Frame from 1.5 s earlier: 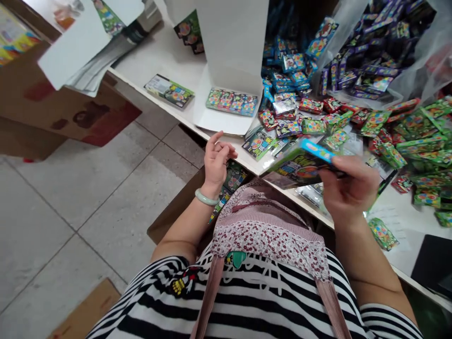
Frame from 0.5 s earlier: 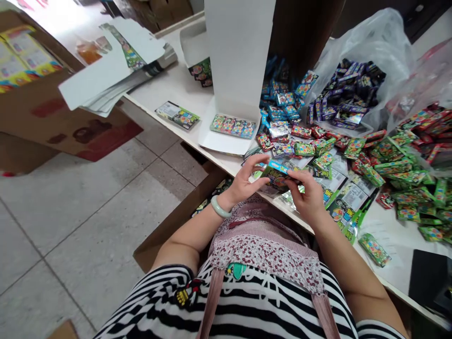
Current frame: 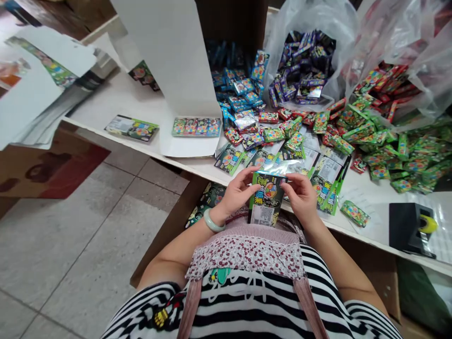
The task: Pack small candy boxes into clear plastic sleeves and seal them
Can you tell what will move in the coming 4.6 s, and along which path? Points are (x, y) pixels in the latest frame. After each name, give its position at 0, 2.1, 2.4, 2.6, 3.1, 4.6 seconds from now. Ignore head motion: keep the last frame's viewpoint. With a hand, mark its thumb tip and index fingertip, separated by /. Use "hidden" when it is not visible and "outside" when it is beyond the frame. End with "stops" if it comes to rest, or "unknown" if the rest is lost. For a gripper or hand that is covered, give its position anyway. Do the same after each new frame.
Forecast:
clear sleeve with green-black printed card: (266, 198) (243, 214) (253, 207) (271, 196) (272, 196) (276, 193)
left hand: (260, 186)/(259, 171) (261, 186)/(264, 180) (263, 181)/(261, 179) (266, 177)/(263, 175) (262, 173)/(260, 170) (275, 175)/(273, 176)

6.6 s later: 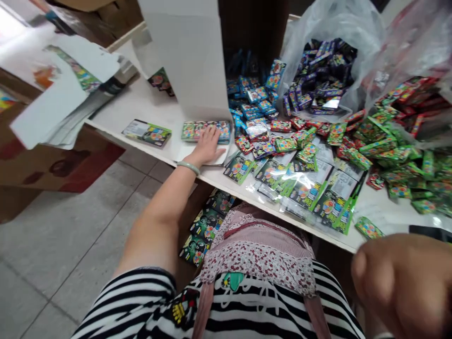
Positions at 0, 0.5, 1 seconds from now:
left hand: (222, 145)/(218, 129) (300, 214)/(312, 194) (303, 220)/(315, 204)

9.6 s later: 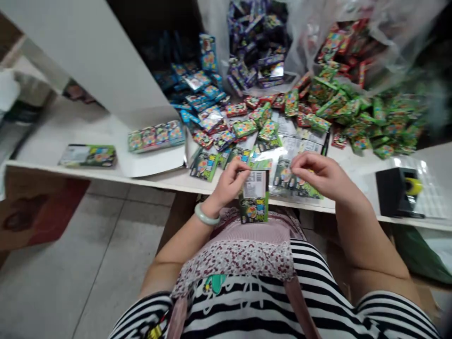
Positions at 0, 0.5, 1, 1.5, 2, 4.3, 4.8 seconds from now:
clear sleeve with green-black printed card: (255, 193) (245, 196) (246, 197) (248, 195) (236, 156) (241, 175) (236, 170)
green candy box: (318, 122) (318, 122) (318, 122) (318, 122) (314, 122) (252, 177) (264, 173)
left hand: (247, 172)/(247, 171) (241, 170)/(243, 171) (249, 174)/(242, 170) (246, 174)/(243, 168) (214, 154)/(206, 145) (240, 202)/(242, 164) (236, 188)/(231, 152)
right hand: (295, 168)/(298, 172) (240, 169)/(251, 170) (245, 169)/(253, 169) (249, 170)/(248, 167) (320, 122)/(329, 120) (263, 186)/(239, 172) (277, 188)/(257, 172)

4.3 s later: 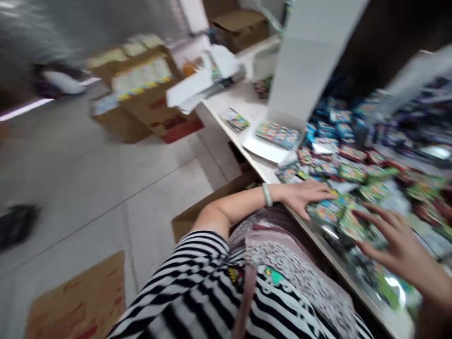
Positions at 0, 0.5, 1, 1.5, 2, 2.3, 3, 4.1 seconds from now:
clear sleeve with green-black printed card: (332, 209) (334, 203) (331, 213) (338, 213) (333, 200) (329, 191) (323, 179) (330, 195)
green candy box: (355, 222) (368, 229) (360, 233) (363, 228) hidden hidden hidden hidden
red candy box: hidden hidden hidden hidden hidden hidden (428, 168) (413, 236)
left hand: (314, 228)/(337, 201) (315, 213)/(336, 185) (314, 221)/(338, 201) (320, 224)/(341, 199) (323, 216)/(338, 186) (318, 206)/(334, 177) (313, 195)/(327, 164) (319, 210)/(336, 182)
right hand: (355, 237)/(351, 210) (371, 252)/(363, 222) (362, 246)/(353, 222) (353, 238)/(363, 206) (379, 231)/(380, 214) (403, 201)/(399, 196) (418, 169)/(416, 167) (398, 228)/(407, 225)

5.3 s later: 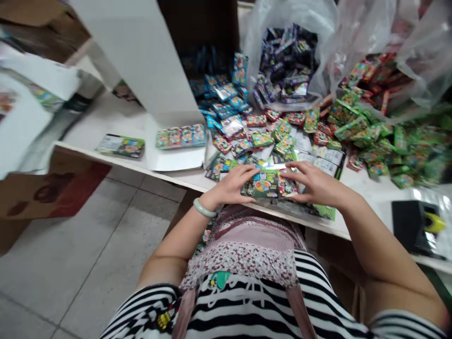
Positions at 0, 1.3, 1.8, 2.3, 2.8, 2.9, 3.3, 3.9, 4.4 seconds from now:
clear sleeve with green-black printed card: (260, 184) (258, 209) (257, 211) (262, 197) (253, 185) (240, 185) (227, 172) (204, 159) (198, 165)
green candy box: hidden hidden hidden hidden hidden hidden hidden (209, 179) (203, 188)
red candy box: (287, 186) hidden hidden hidden hidden hidden hidden (201, 149) (195, 156)
purple candy box: hidden hidden hidden hidden hidden hidden hidden (266, 97) (285, 99)
left hand: (259, 202)/(264, 173) (253, 238)/(256, 190) (256, 236)/(254, 192) (258, 222)/(256, 185) (250, 208)/(246, 176) (241, 203)/(235, 171) (230, 191)/(222, 160) (178, 150)/(215, 145) (178, 158)/(211, 150)

